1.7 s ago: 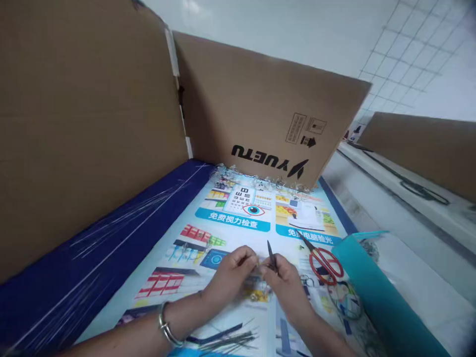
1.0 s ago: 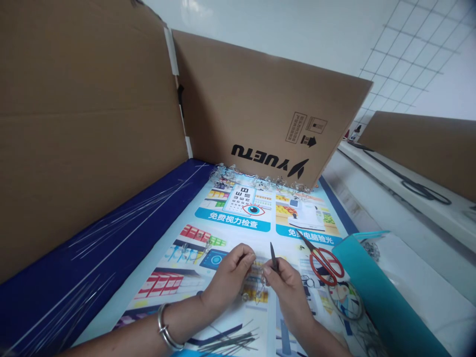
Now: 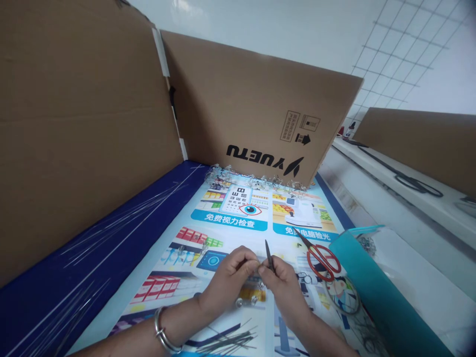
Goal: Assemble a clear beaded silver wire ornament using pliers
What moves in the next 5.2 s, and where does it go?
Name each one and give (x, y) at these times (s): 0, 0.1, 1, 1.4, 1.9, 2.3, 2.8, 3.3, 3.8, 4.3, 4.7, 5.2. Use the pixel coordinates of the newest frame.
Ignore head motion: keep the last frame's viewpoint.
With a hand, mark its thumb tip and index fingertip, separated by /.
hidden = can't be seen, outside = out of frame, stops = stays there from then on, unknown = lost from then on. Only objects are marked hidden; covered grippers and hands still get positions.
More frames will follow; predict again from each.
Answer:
yellow-handled needle-nose pliers: (271, 263) (270, 263) (270, 264) (272, 264) (269, 270) (270, 271) (268, 272) (268, 274) (267, 276) stops
clear beaded silver wire ornament: (252, 284) (252, 284) (246, 272) (242, 267) (242, 273) (242, 274) (246, 273) (245, 274) (247, 276) (243, 277) stops
left hand: (256, 260)/(257, 269) (255, 261)/(257, 269) (247, 248)/(246, 257) (243, 245)/(241, 256) (245, 248)/(245, 259) (243, 246)/(242, 258) (246, 251)/(244, 262) (247, 254)/(245, 263) (248, 256)/(245, 264) (247, 257)/(244, 266) (246, 252)/(244, 261) (247, 255)/(248, 264)
right hand: (262, 266)/(265, 275) (262, 267)/(265, 275) (264, 267)/(262, 271) (265, 266)/(265, 273) (264, 273)/(265, 271) (266, 274)/(268, 271) (266, 274)/(271, 275) (265, 278)/(272, 283) (265, 281)/(275, 290) (261, 283)/(272, 292) (265, 280)/(269, 283) (262, 282)/(262, 282)

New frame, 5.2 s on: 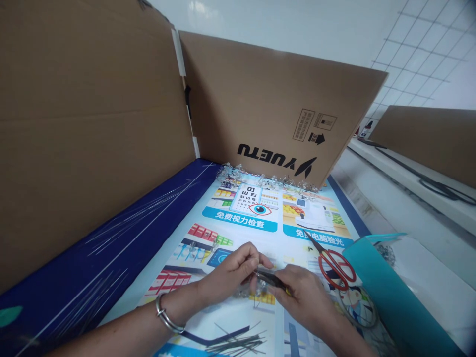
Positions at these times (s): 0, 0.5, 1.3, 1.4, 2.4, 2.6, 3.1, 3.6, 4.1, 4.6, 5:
yellow-handled needle-nose pliers: (276, 282) (277, 281) (274, 283) (273, 283) (270, 290) (270, 291) (270, 291) (269, 290) (268, 291) (268, 292) (283, 268)
clear beaded silver wire ornament: (253, 284) (250, 286) (253, 285) (254, 284) (252, 293) (251, 295) (247, 298) (246, 298) (244, 299) (243, 298) (256, 272)
left hand: (259, 258)/(260, 267) (256, 253)/(257, 264) (258, 261)/(260, 271) (258, 260)/(259, 272) (259, 260)/(258, 271) (259, 260)/(256, 270) (258, 262)/(256, 272) (258, 262)/(255, 272) (259, 265)/(256, 274) (259, 266)/(256, 275) (255, 249)/(253, 256)
right hand: (273, 287)/(273, 286) (273, 286)/(276, 291) (269, 291)/(277, 300) (268, 291)/(275, 299) (268, 301)/(274, 320) (269, 302)/(268, 316) (263, 299)/(269, 306) (264, 298)/(271, 305) (263, 300)/(274, 308) (264, 300)/(274, 309) (279, 272)/(278, 282)

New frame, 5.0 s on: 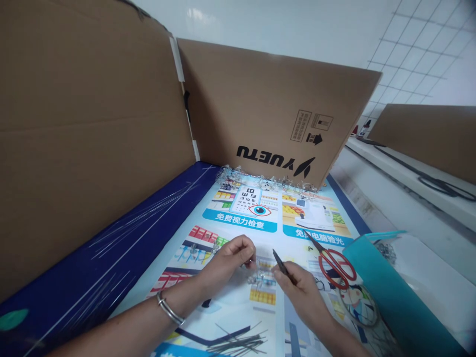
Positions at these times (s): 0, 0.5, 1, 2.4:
yellow-handled needle-nose pliers: (283, 268) (282, 266) hidden (306, 271)
clear beaded silver wire ornament: (255, 272) (250, 267) (253, 269) (255, 257)
left hand: (253, 248)/(252, 256) (252, 242)/(251, 249) (254, 248)/(255, 255) (251, 236)/(251, 230)
right hand: (278, 271)/(277, 281) (277, 266)/(276, 256) (264, 261)/(257, 257) (267, 261)/(266, 249)

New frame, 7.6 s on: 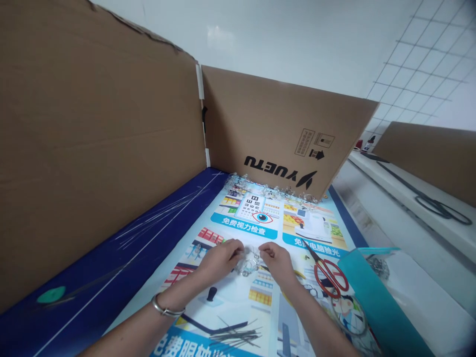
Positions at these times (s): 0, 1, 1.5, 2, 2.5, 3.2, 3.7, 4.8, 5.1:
left hand: (238, 256)/(243, 253) (247, 259)/(247, 261) (243, 257)/(245, 258) (244, 257)/(245, 257) (244, 256)/(244, 259) (245, 260)/(246, 263) (243, 256)/(245, 257) (244, 259)/(244, 259) (245, 260)/(246, 261)
right hand: (261, 250)/(260, 247) (264, 249)/(264, 246) (263, 248)/(258, 251) (263, 251)/(255, 255) (260, 258)/(251, 256) (251, 262)/(250, 262) (256, 259)/(254, 258) (260, 254)/(258, 262) (258, 257)/(261, 264)

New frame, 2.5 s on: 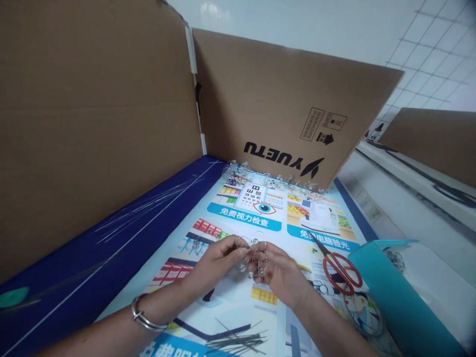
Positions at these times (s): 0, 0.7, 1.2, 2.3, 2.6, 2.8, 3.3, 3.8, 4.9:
clear beaded silver wire ornament: (254, 262) (253, 264) (253, 260) (254, 261) (255, 263) (255, 264) (256, 261) (254, 256) (249, 251)
left hand: (247, 250)/(247, 253) (248, 255)/(249, 259) (246, 251)/(248, 251) (247, 254)/(247, 253) (249, 255)/(249, 256) (249, 256)/(250, 259) (248, 255)/(247, 258) (246, 252)/(248, 254) (242, 243)/(243, 242)
right hand: (267, 253)/(256, 250) (256, 257)/(254, 258) (261, 254)/(259, 252) (266, 247)/(263, 257) (264, 251)/(267, 260) (264, 252)/(268, 260) (270, 244)/(263, 245) (260, 256)/(261, 246) (264, 250)/(268, 234)

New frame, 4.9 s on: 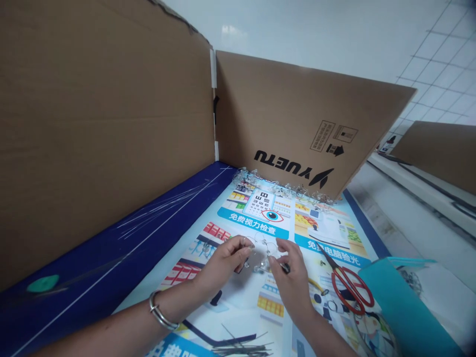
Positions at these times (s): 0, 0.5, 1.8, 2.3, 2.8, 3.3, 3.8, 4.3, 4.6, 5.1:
right hand: (272, 258)/(277, 242) (259, 273)/(260, 259) (260, 293)/(256, 293) (261, 289)/(260, 294) (262, 289)/(259, 292) (262, 289)/(256, 289) (260, 292)/(254, 291) (259, 291)/(253, 294) (262, 284)/(256, 285) (268, 273)/(264, 277)

